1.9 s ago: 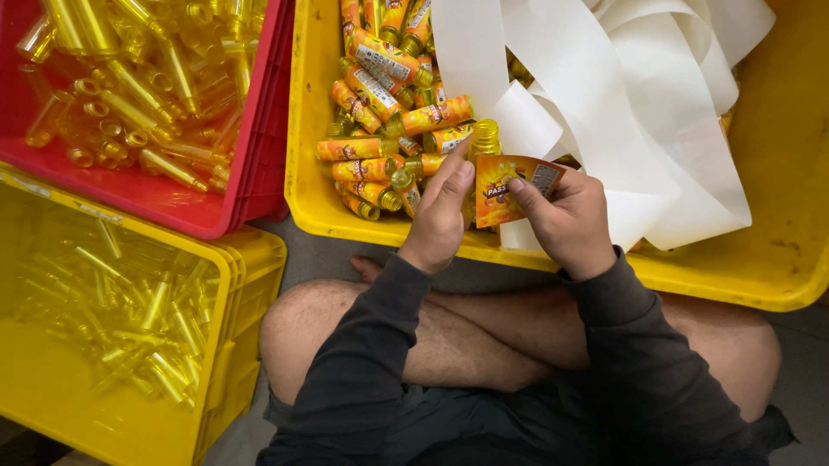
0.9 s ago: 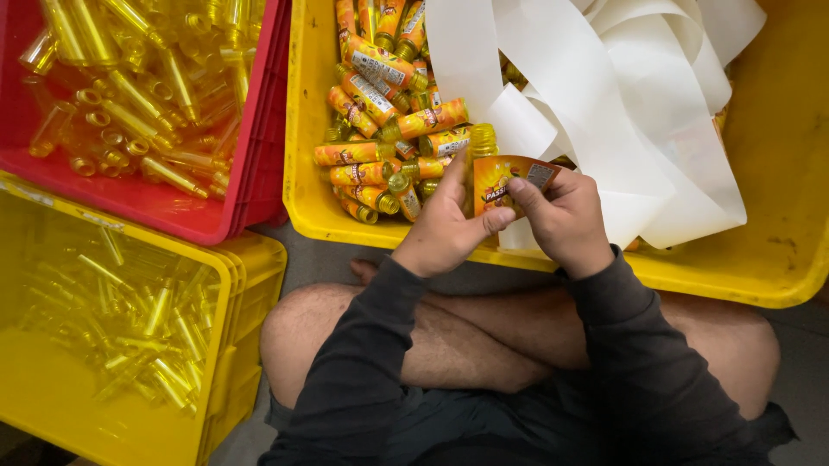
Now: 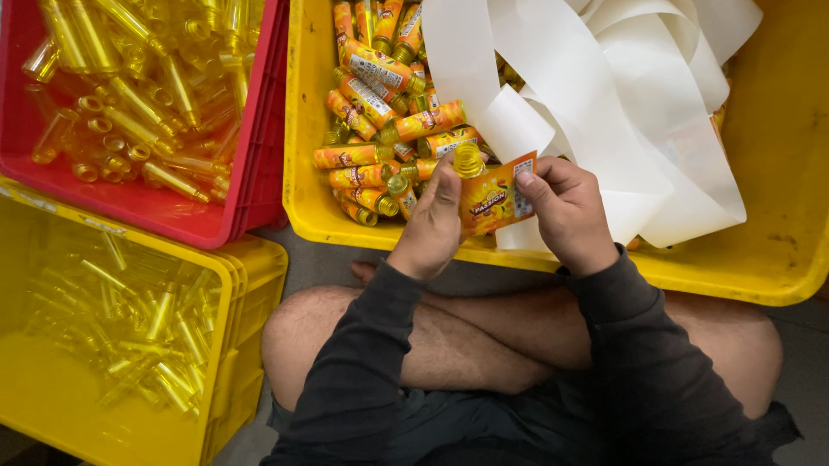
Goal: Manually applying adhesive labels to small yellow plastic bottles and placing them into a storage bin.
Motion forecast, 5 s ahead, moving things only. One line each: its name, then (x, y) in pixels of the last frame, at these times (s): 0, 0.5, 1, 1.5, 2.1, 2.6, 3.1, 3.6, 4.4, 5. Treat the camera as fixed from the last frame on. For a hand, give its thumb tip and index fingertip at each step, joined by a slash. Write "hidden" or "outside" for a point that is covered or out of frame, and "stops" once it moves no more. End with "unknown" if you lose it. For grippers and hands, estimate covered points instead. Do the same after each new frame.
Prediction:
yellow plastic bottle: (475, 189) (496, 196) (497, 200) (484, 189) (469, 194) (473, 187) (413, 100) (416, 89) stops
orange adhesive label: (497, 195) (502, 203) (501, 207) (490, 193) (482, 187) (481, 182) (417, 97) stops
white label backing strip: (602, 116) (602, 116) (602, 116) (602, 116) (602, 116) (602, 116) (599, 116) (619, 120) (601, 106) (600, 114)
orange adhesive label: hidden hidden hidden hidden hidden hidden hidden hidden (515, 121) (518, 162)
left hand: (443, 165)/(496, 152) (502, 227)/(498, 158) (503, 231)/(504, 183) (500, 211)/(500, 168) (470, 205)/(453, 186) (479, 200)/(466, 164) (386, 152)/(350, 104) (511, 212)/(516, 185) (500, 198)/(499, 183) (513, 213)/(520, 212)
right hand: (526, 175)/(516, 189) (523, 174)/(520, 196) (525, 179)/(525, 202) (494, 198)/(505, 171) (490, 213)/(501, 173) (493, 201)/(484, 166) (568, 220)/(564, 182) (594, 182)/(596, 162) (529, 197)/(540, 148) (510, 197)/(516, 180)

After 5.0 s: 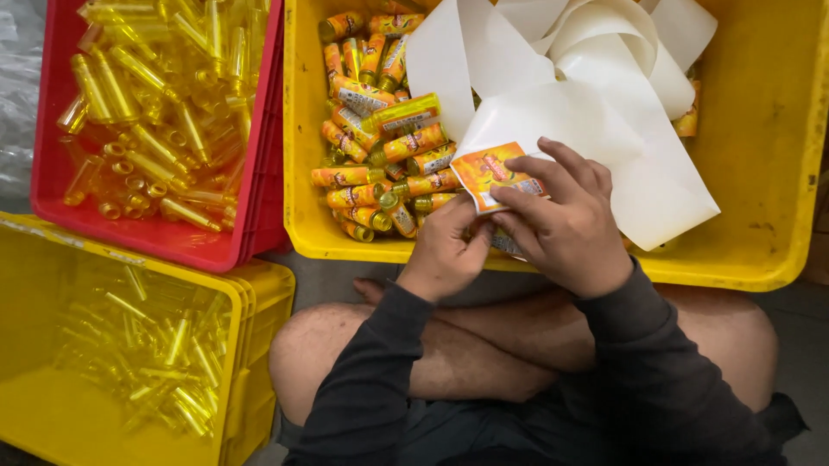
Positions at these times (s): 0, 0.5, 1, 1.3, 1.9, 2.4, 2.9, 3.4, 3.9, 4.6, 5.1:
white label backing strip: (576, 123) (573, 129) (572, 125) (571, 124) (563, 122) (568, 123) (579, 93) stops
orange adhesive label: (495, 175) (493, 186) (490, 179) (486, 189) (504, 183) (545, 175) (449, 201) (225, 186) (203, 161) (354, 153) (505, 179)
yellow plastic bottle: hidden hidden hidden hidden hidden hidden hidden hidden hidden (232, 171) (418, 152)
left hand: (495, 224)/(501, 222) (492, 228)/(492, 234) (486, 235)/(488, 229) (497, 239)/(489, 246) (486, 238)/(501, 217) (486, 238)/(502, 201) (403, 211)/(393, 166) (204, 240)/(149, 208) (254, 171)/(257, 172) (199, 175)/(202, 150) (440, 158)/(435, 151)
right hand: (490, 208)/(495, 192) (517, 202)/(507, 196) (498, 218)/(493, 200) (492, 226)/(488, 217) (559, 190)/(547, 174) (581, 160)/(563, 158) (465, 238)/(498, 218) (233, 192)/(229, 189) (202, 153)/(207, 153) (367, 172)/(351, 144) (512, 197)/(509, 188)

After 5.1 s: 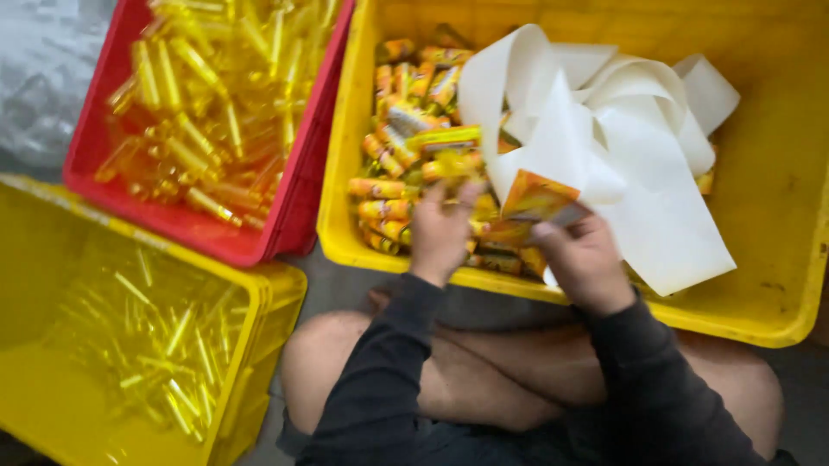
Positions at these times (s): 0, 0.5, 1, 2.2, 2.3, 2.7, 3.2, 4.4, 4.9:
orange adhesive label: (538, 214) (567, 189) (534, 216) (533, 219) (529, 222) (524, 224) (521, 227) (520, 231) (527, 227)
yellow plastic bottle: (453, 177) (451, 179) (452, 184) (481, 202) (484, 205) (488, 205) (490, 207) (497, 213) (504, 217)
left hand: (475, 186)/(469, 179) (453, 184)/(451, 165) (453, 195)/(439, 163) (471, 195)/(466, 171) (478, 192)/(473, 170) (480, 191)/(491, 164) (471, 209)/(496, 176) (487, 215)/(503, 179) (528, 262)/(512, 191)
right hand: (543, 232)/(541, 223) (572, 209)/(570, 196) (529, 219)/(527, 212) (538, 213)/(538, 209) (532, 217)/(533, 211) (528, 219)/(529, 215) (523, 223)/(525, 217) (526, 223)/(527, 219) (543, 213)/(538, 217)

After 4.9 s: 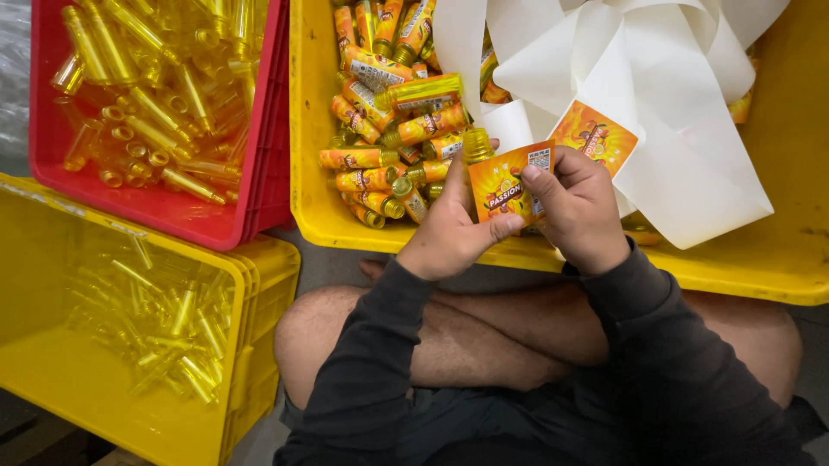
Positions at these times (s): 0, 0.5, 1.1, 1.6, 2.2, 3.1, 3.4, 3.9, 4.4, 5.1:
white label backing strip: (622, 80) (622, 80) (622, 80) (622, 80) (622, 80) (622, 80) (614, 88) (601, 92) (595, 104) (598, 108)
orange adhesive label: (510, 186) (509, 192) (508, 193) (507, 197) (504, 189) (379, 133) (374, 126) stops
yellow plastic bottle: (483, 177) (484, 182) (486, 184) (502, 189) (494, 184) (381, 139) (381, 123) stops
orange adhesive label: (593, 140) (593, 140) (593, 140) (593, 140) (593, 140) (593, 140) (560, 147) (543, 146) (524, 169) (771, 121)
left hand: (514, 226)/(493, 145) (492, 197)/(496, 154) (502, 210)/(500, 149) (507, 220)/(500, 164) (504, 207)/(499, 162) (420, 148)/(387, 114) (478, 174)/(464, 135) (515, 210)/(521, 191) (513, 217)/(523, 204) (506, 209)/(502, 156)
right hand: (529, 168)/(525, 172) (527, 171)/(522, 177) (536, 166)/(527, 190) (528, 167)/(533, 193) (488, 202)/(505, 162) (581, 147)/(614, 110) (581, 169)/(611, 112) (562, 170)/(570, 148) (522, 198)/(524, 187) outside/(793, 118)

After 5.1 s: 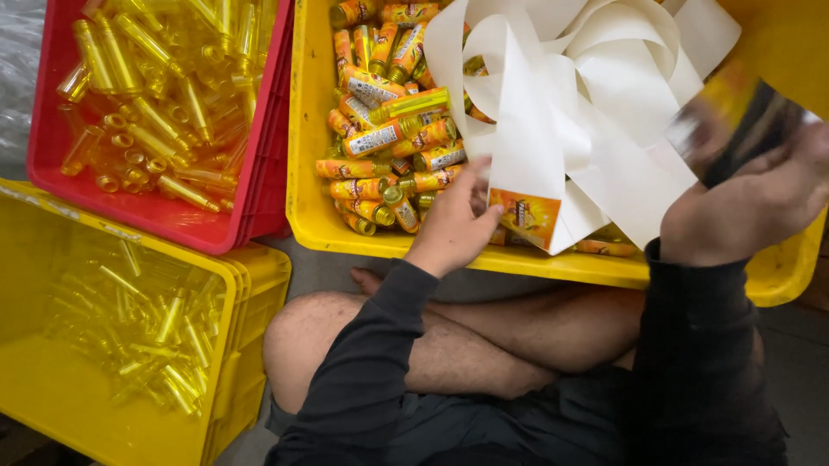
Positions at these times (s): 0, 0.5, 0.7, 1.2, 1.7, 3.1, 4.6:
white label backing strip: (580, 116) (583, 93) stops
orange adhesive label: (736, 127) (488, 182) (480, 165) (418, 158) (149, 114) (694, 70) (580, 160)
yellow plastic bottle: hidden hidden hidden hidden hidden (539, 156) (458, 144)
left hand: (494, 212)/(489, 161) (458, 197)/(446, 140) (456, 195)/(438, 140) (415, 193)/(387, 150) (220, 166)/(222, 155) (538, 206)/(506, 168) (473, 162)/(439, 114)
right hand: outside/(756, 125) (471, 234)/(491, 190) (472, 238)/(509, 172) (455, 173)/(453, 181) (213, 136)/(213, 124) (564, 159)/(628, 114) (570, 180)/(570, 151)

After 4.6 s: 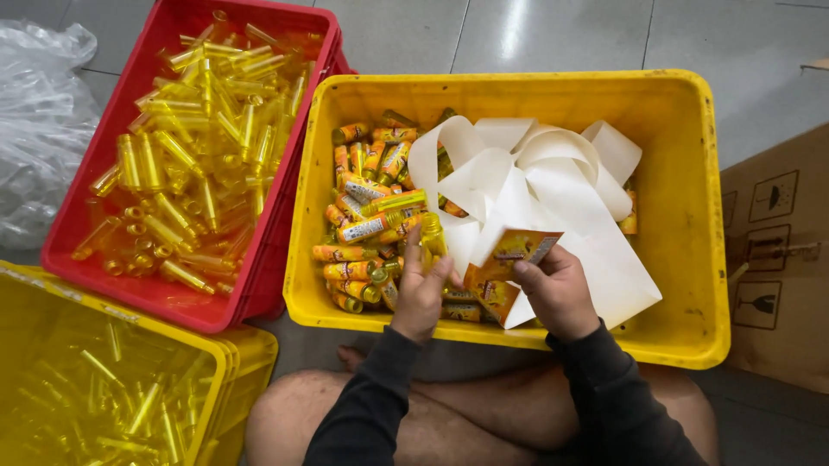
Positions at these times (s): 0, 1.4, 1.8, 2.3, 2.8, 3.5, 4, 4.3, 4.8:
orange adhesive label: (521, 252) (486, 271) (498, 274) (499, 275) (493, 282) stops
yellow plastic bottle: (433, 243) (447, 255) (449, 259) (452, 262) (456, 267) stops
left hand: (444, 256)/(418, 221) (439, 252)/(441, 229) (440, 245)/(446, 224) (432, 256)/(455, 237) (454, 258)/(449, 236) (448, 264)/(461, 235) (452, 268)/(467, 242) (458, 271)/(470, 243) (462, 274)/(471, 248)
right hand: (521, 270)/(518, 247) (490, 283)/(489, 269) (495, 284)/(492, 274) (490, 295)/(487, 278) (487, 285)/(487, 278) stops

